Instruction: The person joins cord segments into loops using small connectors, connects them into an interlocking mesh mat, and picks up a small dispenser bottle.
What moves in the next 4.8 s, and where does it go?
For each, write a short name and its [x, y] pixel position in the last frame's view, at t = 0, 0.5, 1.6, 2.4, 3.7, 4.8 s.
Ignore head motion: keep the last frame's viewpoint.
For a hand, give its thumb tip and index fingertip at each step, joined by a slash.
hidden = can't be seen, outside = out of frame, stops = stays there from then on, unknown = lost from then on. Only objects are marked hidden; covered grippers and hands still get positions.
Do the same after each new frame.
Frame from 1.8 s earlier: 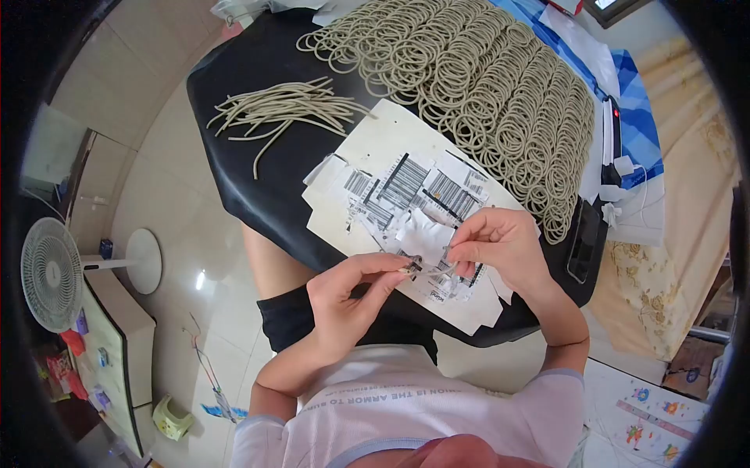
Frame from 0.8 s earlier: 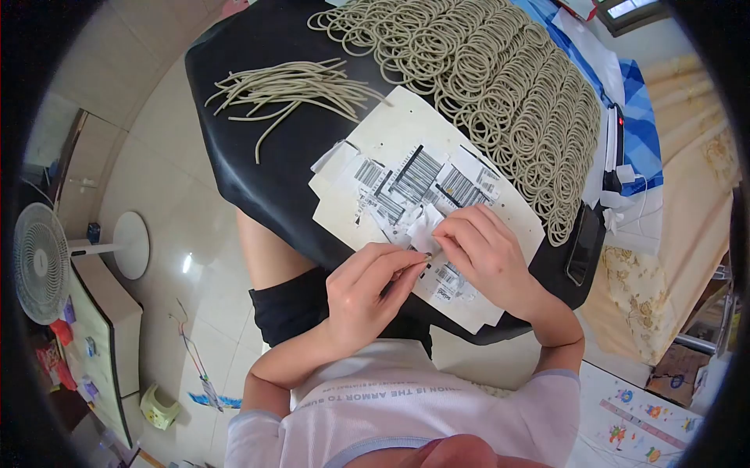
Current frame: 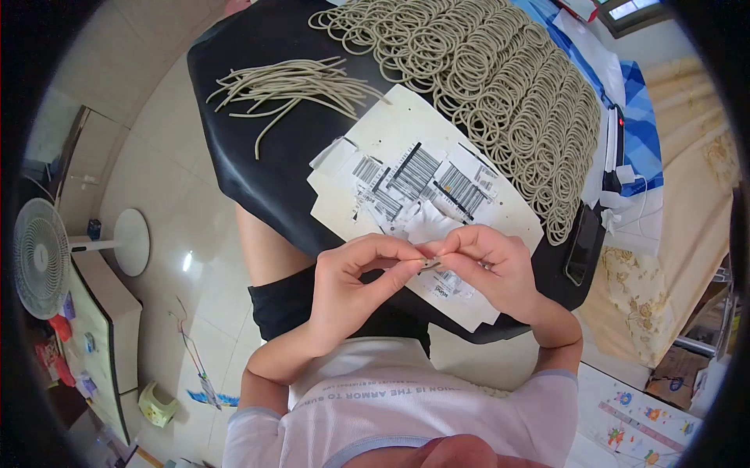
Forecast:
beige cord segment: [430, 264] [429, 268] [426, 270] [409, 291] [539, 41] hidden
beige cord segment: hidden hidden hidden hidden [334, 119] [444, 276]
left hand: [413, 265]/[416, 256] [413, 268]/[416, 259] [411, 266]/[412, 254] [389, 276]/[395, 264] [319, 119]/[314, 110] [402, 273]/[414, 261]
right hand: [444, 261]/[440, 252] [441, 267]/[439, 254] [436, 263]/[435, 249] [408, 267]/[400, 261] [546, 43]/[550, 50] [478, 278]/[466, 260]

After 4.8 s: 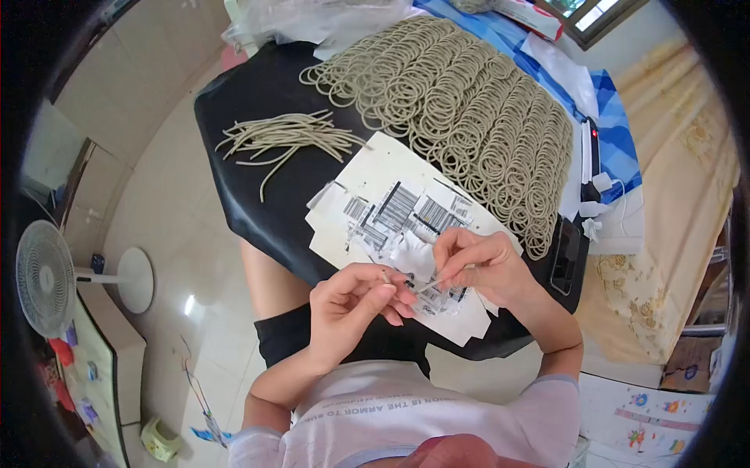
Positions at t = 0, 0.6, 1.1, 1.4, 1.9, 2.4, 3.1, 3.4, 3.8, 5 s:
beige cord segment: [422, 288] [416, 273] [417, 273] [416, 275] stops
left hand: [386, 286]/[396, 278] [394, 280]/[397, 268] [398, 283]/[399, 270] [401, 285]/[400, 272] [401, 286]/[399, 276] [398, 286]/[398, 276] [398, 288]/[399, 279] [398, 287]/[397, 279] [396, 285]/[398, 278] [399, 281]/[396, 270]
right hand: [452, 287]/[440, 273] [431, 260]/[431, 251] [427, 254]/[429, 247] [426, 257]/[428, 250] [422, 258]/[423, 250] [423, 272]/[423, 263] [421, 284]/[421, 271] [428, 278]/[419, 270] [420, 282]/[420, 272] [427, 270]/[421, 263]

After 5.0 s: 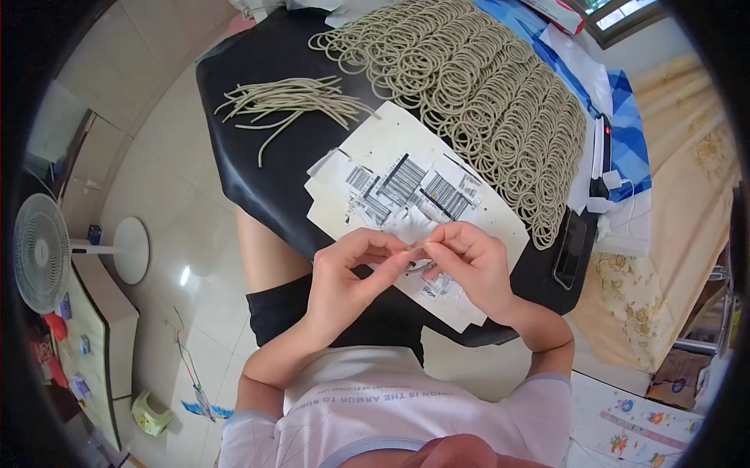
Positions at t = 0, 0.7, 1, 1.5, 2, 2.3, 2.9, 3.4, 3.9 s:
beige cord segment: [417, 257] [544, 69] [528, 54] [520, 51] [528, 56] [523, 58] [523, 58] [520, 56] [515, 52]
left hand: [401, 258]/[399, 246] [314, 118]/[314, 96] [313, 124]/[312, 109] [313, 124]/[313, 111] [312, 126]/[306, 118] stops
right hand: [432, 249]/[425, 240] [556, 72]/[548, 73] [534, 55]/[535, 60] [527, 50]/[527, 53] [527, 54]/[529, 55] [520, 64]/[520, 60] [525, 61]/[525, 59] [522, 65]/[522, 62] [519, 61]/[519, 58]

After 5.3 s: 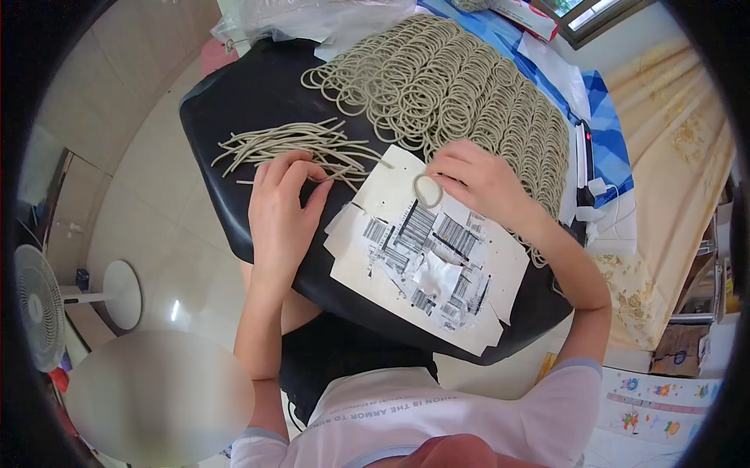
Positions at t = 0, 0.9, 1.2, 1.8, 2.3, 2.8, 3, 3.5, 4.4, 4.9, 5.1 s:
beige cord segment: [428, 191] [510, 73] [506, 76] [512, 76] hidden hidden hidden hidden hidden hidden hidden
beige cord segment: hidden hidden hidden [332, 167] [380, 301] [457, 316] [456, 315] [444, 298] [439, 296] [444, 303] [445, 312]
left hand: [323, 184]/[316, 175] [325, 183]/[320, 174] [326, 184]/[320, 173] [321, 175]/[319, 167] [375, 306]/[370, 292] [423, 322]/[429, 308] [427, 318]/[434, 304] [419, 308]/[422, 296] [421, 307]/[423, 300] [424, 310]/[425, 300] [431, 310]/[431, 300]
right hand: [441, 183]/[437, 174] [518, 76]/[517, 78] [515, 79]/[517, 85] [522, 83]/[520, 84] [415, 328]/[388, 269] [490, 301]/[472, 292] [486, 294]/[471, 284] [456, 280]/[457, 271] [445, 276]/[451, 273] [449, 283]/[450, 274] [454, 295]/[446, 289]

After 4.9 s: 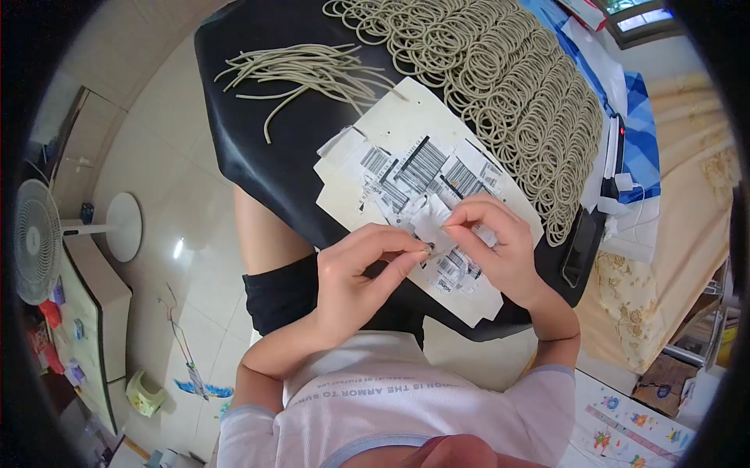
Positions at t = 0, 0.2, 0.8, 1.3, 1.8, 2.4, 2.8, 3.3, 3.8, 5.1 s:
beige cord segment: [441, 254] [440, 263] [439, 274] [438, 275] [436, 276] [432, 275] [430, 267] [434, 281] [569, 78] hidden
left hand: [416, 257]/[419, 245] [423, 258]/[426, 246] [419, 262]/[422, 254] [419, 264]/[422, 257] [417, 263]/[420, 256] [415, 260]/[418, 253] [415, 261]/[419, 251] [414, 266]/[419, 255] [343, 102]/[353, 83] [347, 105]/[346, 91]
right hand: [450, 232]/[453, 221] [454, 246]/[446, 237] [447, 255]/[440, 245] [446, 258]/[442, 249] [446, 259]/[441, 249] [439, 259]/[440, 248] [441, 258]/[443, 243] [424, 259]/[418, 253] [571, 76]/[565, 78] [530, 80]/[529, 78]

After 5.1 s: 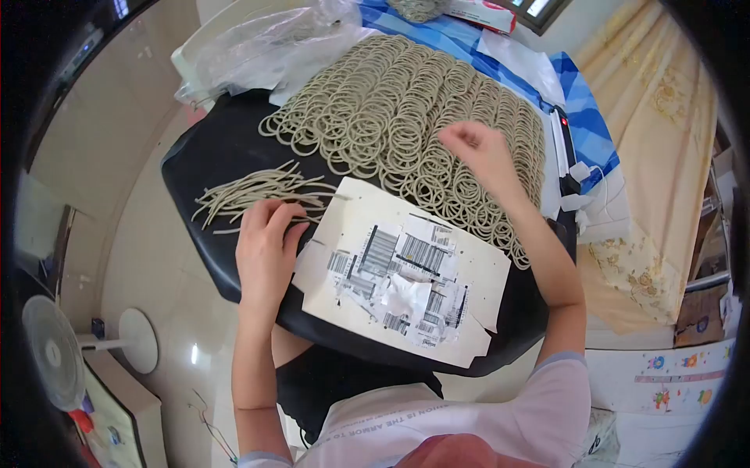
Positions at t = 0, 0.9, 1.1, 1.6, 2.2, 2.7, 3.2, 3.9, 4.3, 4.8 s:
beige cord segment: [298, 219] [395, 318] [405, 323] [408, 316] [408, 312] [408, 315] [409, 329] stops
left hand: [300, 225]/[295, 215] [368, 327]/[366, 312] [383, 330]/[384, 314] [388, 330]/[387, 319] [393, 327]/[390, 320] [395, 327]/[391, 319] [391, 331]/[390, 322] stops
right hand: [445, 138]/[445, 135] [416, 316]/[404, 301] [431, 312]/[418, 299] [421, 302]/[419, 294] [416, 302]/[416, 294] [414, 299]/[412, 293] [413, 311]/[410, 304] [417, 324]/[409, 317] stops

